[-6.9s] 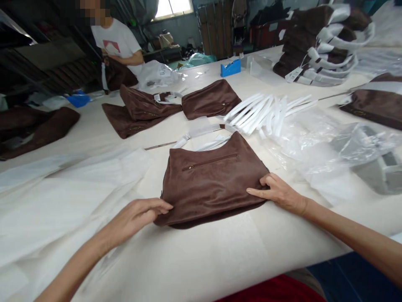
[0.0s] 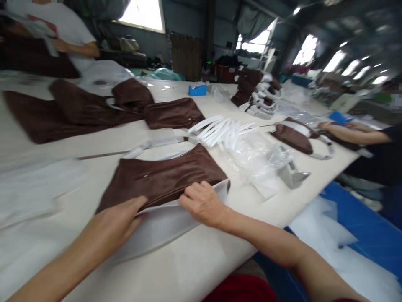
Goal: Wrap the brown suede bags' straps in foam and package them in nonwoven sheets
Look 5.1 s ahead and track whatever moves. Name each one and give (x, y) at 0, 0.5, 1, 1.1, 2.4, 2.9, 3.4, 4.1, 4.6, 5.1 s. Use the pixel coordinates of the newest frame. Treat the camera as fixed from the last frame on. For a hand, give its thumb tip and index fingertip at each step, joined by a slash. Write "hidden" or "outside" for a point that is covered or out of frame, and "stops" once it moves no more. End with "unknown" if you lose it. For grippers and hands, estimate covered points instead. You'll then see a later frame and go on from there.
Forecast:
brown suede handbag: (165, 183) (164, 195) stops
white foam sheet: (170, 225) (207, 191) (186, 211) (143, 241) stops
white foam tube: hidden hidden hidden hidden (231, 131) (230, 133) (250, 170) (184, 216) hidden hidden

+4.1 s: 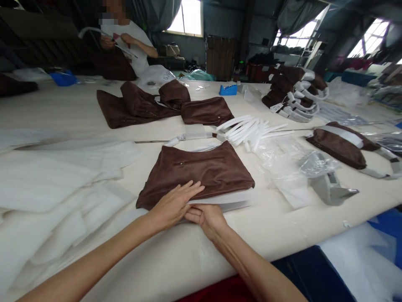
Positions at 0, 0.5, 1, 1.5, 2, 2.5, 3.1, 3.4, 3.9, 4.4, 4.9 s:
long translucent wrapping strip: (214, 252) (214, 252) (214, 252) (214, 252) (186, 135) (201, 161) (205, 173) (209, 177) (208, 175) (206, 171) (206, 170)
left hand: (186, 202)/(202, 188) (181, 207)/(204, 193) (195, 209)/(204, 193) (199, 206)/(207, 188) (199, 201)/(206, 190) (202, 207)/(206, 190) (195, 210)/(206, 196) (191, 221)/(205, 196) (194, 210)/(207, 199) (188, 210)/(206, 191) (188, 207)/(205, 188)
right hand: (189, 203)/(190, 198) (200, 220)/(203, 230) (218, 210)/(204, 198) (206, 145)/(205, 145) (192, 117)/(190, 121) (207, 169)/(199, 168) (213, 200)/(199, 193) (247, 254)/(227, 237) (251, 242)/(233, 225) (244, 236)/(229, 221) (225, 225)/(211, 223)

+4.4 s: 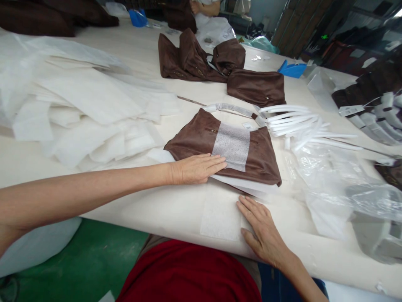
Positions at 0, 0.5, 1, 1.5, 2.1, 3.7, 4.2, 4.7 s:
long translucent wrapping strip: (231, 148) (231, 146) (230, 157) (228, 157) (228, 156) hidden hidden hidden
piece of clear tape: hidden hidden hidden hidden hidden outside outside (391, 276)
left hand: (203, 176)/(225, 167) (204, 173)/(226, 164) (205, 178)/(224, 175) (210, 183)/(221, 173) (218, 160)/(208, 161) unknown
right hand: (245, 225)/(237, 204) (232, 206)/(220, 198) (228, 212)/(216, 205) unknown

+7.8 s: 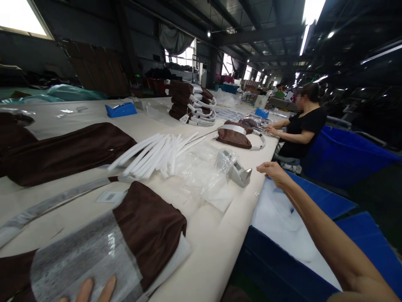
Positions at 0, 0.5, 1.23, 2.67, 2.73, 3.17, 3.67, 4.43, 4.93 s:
long translucent wrapping strip: hidden hidden (87, 289) outside outside outside outside (71, 301) (71, 301)
piece of clear tape: hidden (258, 190) hidden hidden hidden (87, 285) (79, 291) (65, 301) hidden
right hand: (253, 168)/(257, 170) (258, 186)/(264, 190) outside unknown

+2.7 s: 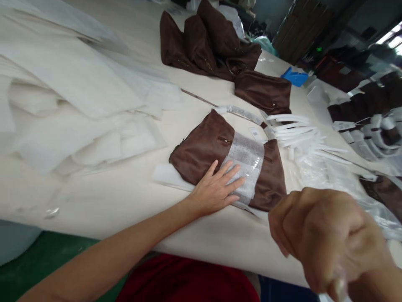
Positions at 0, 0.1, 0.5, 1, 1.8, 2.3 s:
piece of clear tape: (336, 289) (289, 269) (238, 162) (236, 161) (234, 159) hidden
left hand: (238, 199)/(243, 180) (237, 199)/(243, 180) (237, 199)/(243, 181) (236, 199)/(242, 182) (230, 204)/(237, 196) (245, 167)/(251, 157)
right hand: (340, 292)/(327, 296) (290, 250)/(290, 261) (243, 163)/(247, 167) unknown

